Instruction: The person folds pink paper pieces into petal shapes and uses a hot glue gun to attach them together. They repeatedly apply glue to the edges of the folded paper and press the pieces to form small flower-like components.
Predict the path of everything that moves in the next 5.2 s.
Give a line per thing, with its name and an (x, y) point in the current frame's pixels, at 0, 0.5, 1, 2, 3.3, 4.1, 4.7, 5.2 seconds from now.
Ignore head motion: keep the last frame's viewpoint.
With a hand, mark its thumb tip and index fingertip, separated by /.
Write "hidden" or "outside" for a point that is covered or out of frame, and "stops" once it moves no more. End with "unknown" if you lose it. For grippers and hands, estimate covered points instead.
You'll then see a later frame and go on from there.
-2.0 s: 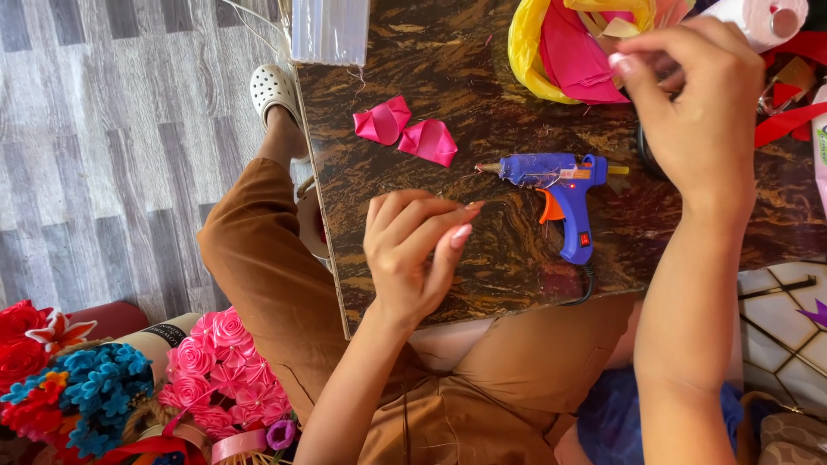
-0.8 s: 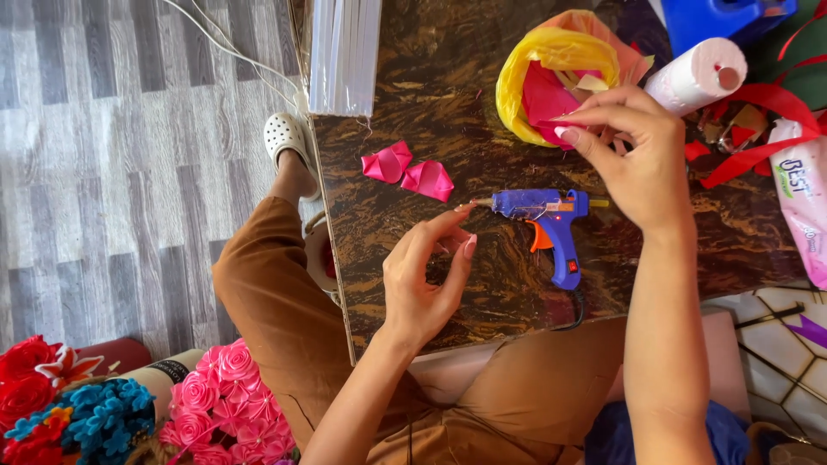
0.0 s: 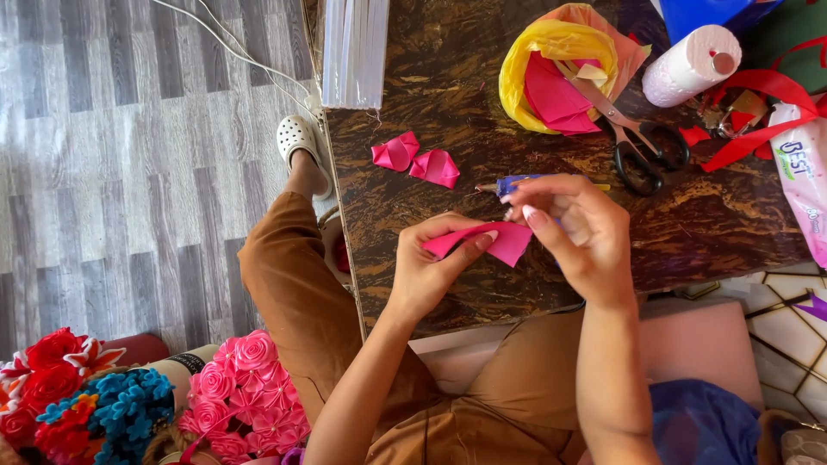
pink ribbon piece: (481, 239) (470, 226) (430, 212) (431, 217) (436, 219) (450, 231) (375, 223) (414, 225)
blue hot glue gun: (527, 185) (527, 185) (527, 185) (587, 203) (570, 195) (563, 178) (546, 184) (542, 177)
left hand: (495, 240)/(493, 234) (495, 223)/(481, 225) (455, 212)/(471, 224) (457, 214)/(468, 215) (457, 214)/(467, 209) (475, 228)/(485, 240) (396, 210)/(426, 226) (445, 219)/(461, 236)
right hand: (526, 216)/(519, 190) (510, 219)/(512, 220) (567, 227)/(604, 230) (567, 222)/(581, 228) (546, 207)/(576, 221) (543, 197)/(589, 190) (527, 208)/(578, 197) (517, 221)/(524, 204)

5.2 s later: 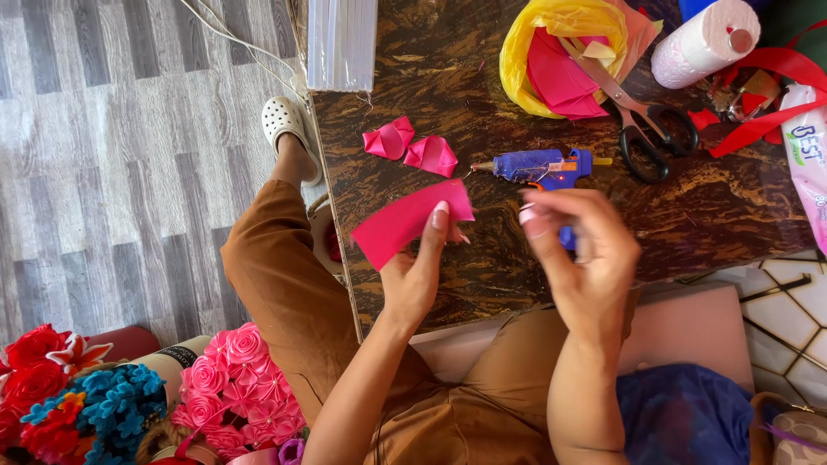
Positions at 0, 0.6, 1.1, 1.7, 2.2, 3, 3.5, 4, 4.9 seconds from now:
pink ribbon piece: (410, 220) (439, 218) (439, 219) (425, 222) (426, 226) (435, 229) (442, 226) (452, 223) (432, 209)
left hand: (443, 213)/(459, 230) (475, 218)/(475, 208) (483, 217)/(482, 209) (468, 217)/(467, 212) (454, 215)/(458, 219) (479, 211)/(487, 225) (490, 214)/(484, 231) (497, 211)/(495, 222) (456, 205)/(461, 210)
right hand: (521, 215)/(528, 197) (487, 212)/(491, 203) (486, 208)/(493, 203) (486, 213)/(484, 210) (492, 214)/(480, 210) (529, 209)/(526, 208) (506, 209)/(511, 212) (506, 211)/(512, 207) (558, 183)/(608, 185)

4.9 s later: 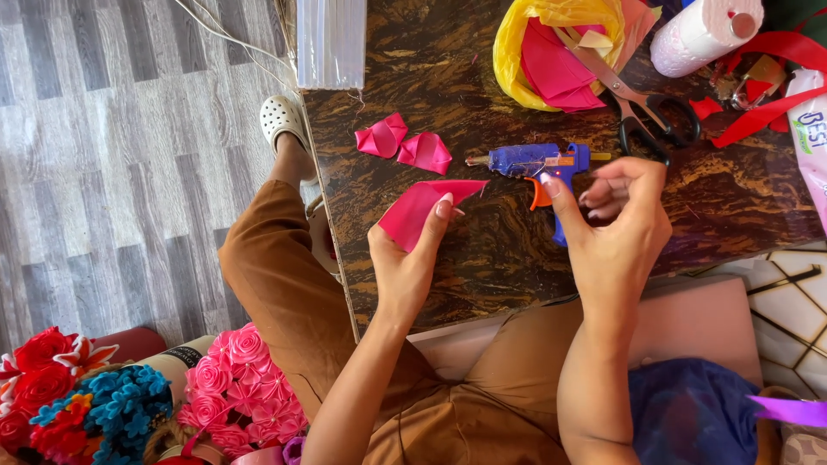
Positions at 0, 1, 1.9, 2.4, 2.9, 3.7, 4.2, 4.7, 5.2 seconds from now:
pink ribbon piece: (424, 208) (423, 204) (428, 204) (428, 204) (429, 204) (432, 220) (440, 219) (465, 240) (482, 230)
blue hot glue gun: (545, 165) (592, 202) (560, 191) (560, 192) (561, 193) (592, 170) (552, 183) stops
left hand: (447, 203)/(454, 208) (438, 202)/(449, 201) (447, 208)/(451, 209) (450, 201)/(457, 209) (448, 202)/(455, 211) (451, 220)/(461, 220) (450, 227)/(448, 245) (475, 253)/(470, 261) (473, 244)/(480, 256)
right hand: (552, 178)/(605, 179) (579, 233)/(588, 206) (548, 207)/(565, 213) (549, 209)/(570, 209) (548, 205)/(574, 212) (564, 191)/(614, 188) (537, 207)/(583, 198) (514, 267)/(524, 261) (520, 264)/(516, 263)

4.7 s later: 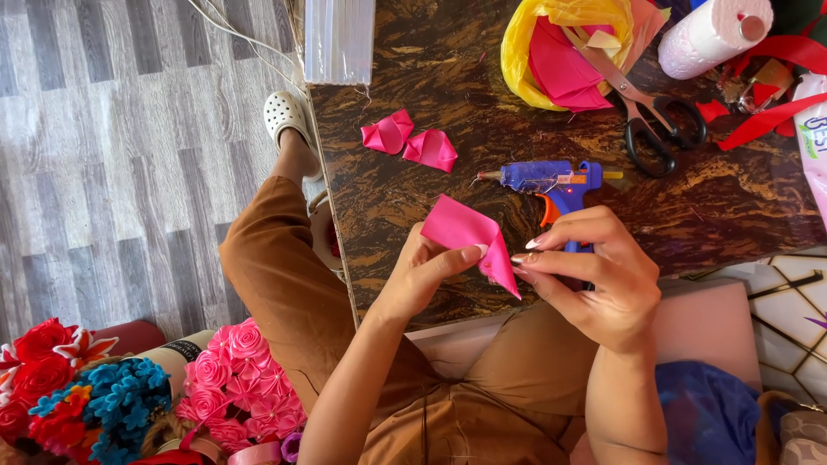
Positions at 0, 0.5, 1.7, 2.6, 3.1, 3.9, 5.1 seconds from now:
pink ribbon piece: (470, 238) (489, 227) (501, 202) (495, 199) (498, 211) (509, 216) (436, 192)
left hand: (481, 251)/(475, 259) (480, 242)/(486, 254) (485, 236)/(492, 233) (487, 236)/(496, 235) (493, 243)/(493, 241) (505, 241)/(500, 241) (424, 193)/(425, 184)
right hand: (520, 266)/(530, 259) (526, 262)/(522, 261) (518, 254)/(516, 247) (514, 232)/(528, 231) (508, 235)/(532, 231) (536, 217)/(536, 212) (532, 204)/(591, 215)

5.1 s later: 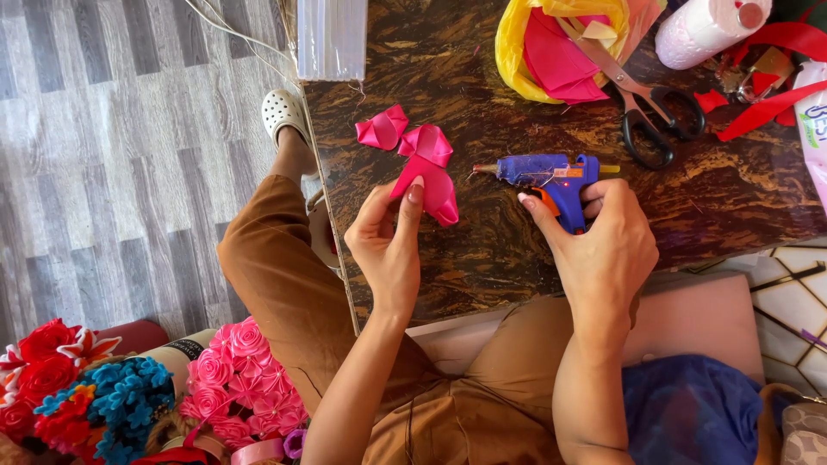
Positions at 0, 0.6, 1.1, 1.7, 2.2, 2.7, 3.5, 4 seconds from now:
pink ribbon piece: (429, 189) (449, 201) (453, 209) (453, 209) (455, 208) (470, 223) (471, 226) (485, 238)
blue hot glue gun: (553, 177) (581, 188) (580, 185) (569, 180) (568, 179) (560, 163) (547, 172) (547, 172)
left hand: (417, 189)/(418, 181) (439, 194)/(439, 185) (443, 198)/(444, 193) (443, 196)/(444, 193) (444, 197)/(445, 193) (461, 212)/(465, 210) (454, 213)/(461, 215) (472, 225)/(475, 229)
right hand: (527, 198)/(586, 208) (571, 217)/(572, 206) (553, 199)/(579, 213) (545, 194)/(574, 207) (537, 191)/(573, 209) (538, 188)/(582, 175) (554, 221)/(559, 207) (504, 229)/(505, 215)

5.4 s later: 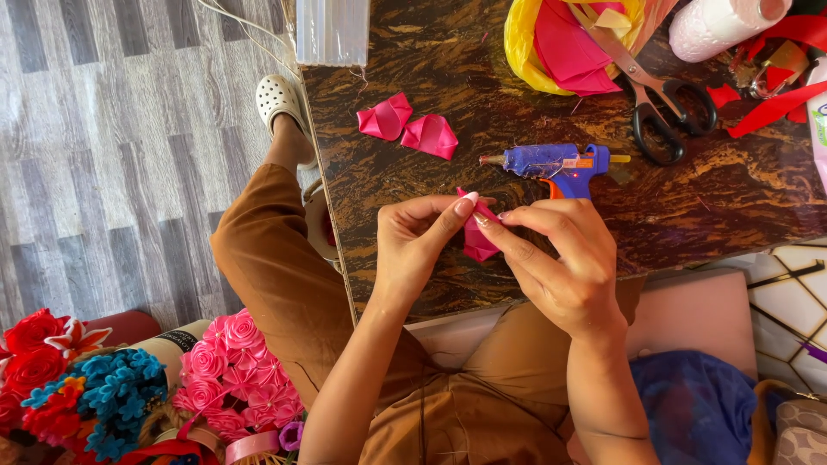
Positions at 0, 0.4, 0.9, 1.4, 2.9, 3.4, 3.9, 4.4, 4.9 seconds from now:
pink ribbon piece: (479, 229) (478, 230) (480, 236) (486, 236) (443, 179) (465, 181) (472, 179) stops
blue hot glue gun: (561, 165) (561, 165) (561, 165) (561, 165) (563, 169) (589, 194) (572, 181) stops
left hand: (471, 203)/(483, 205) (473, 204)/(483, 204) (477, 205)/(480, 226) (485, 207)/(488, 231) (431, 185)/(430, 171) (454, 189)/(452, 169) (460, 191)/(460, 171) stops
right hand: (506, 225)/(484, 220) (503, 229)/(481, 221) (496, 239)/(479, 234) (519, 232)/(526, 197) (537, 200)/(595, 192) (557, 225)/(574, 214) (546, 194)/(570, 207) stops

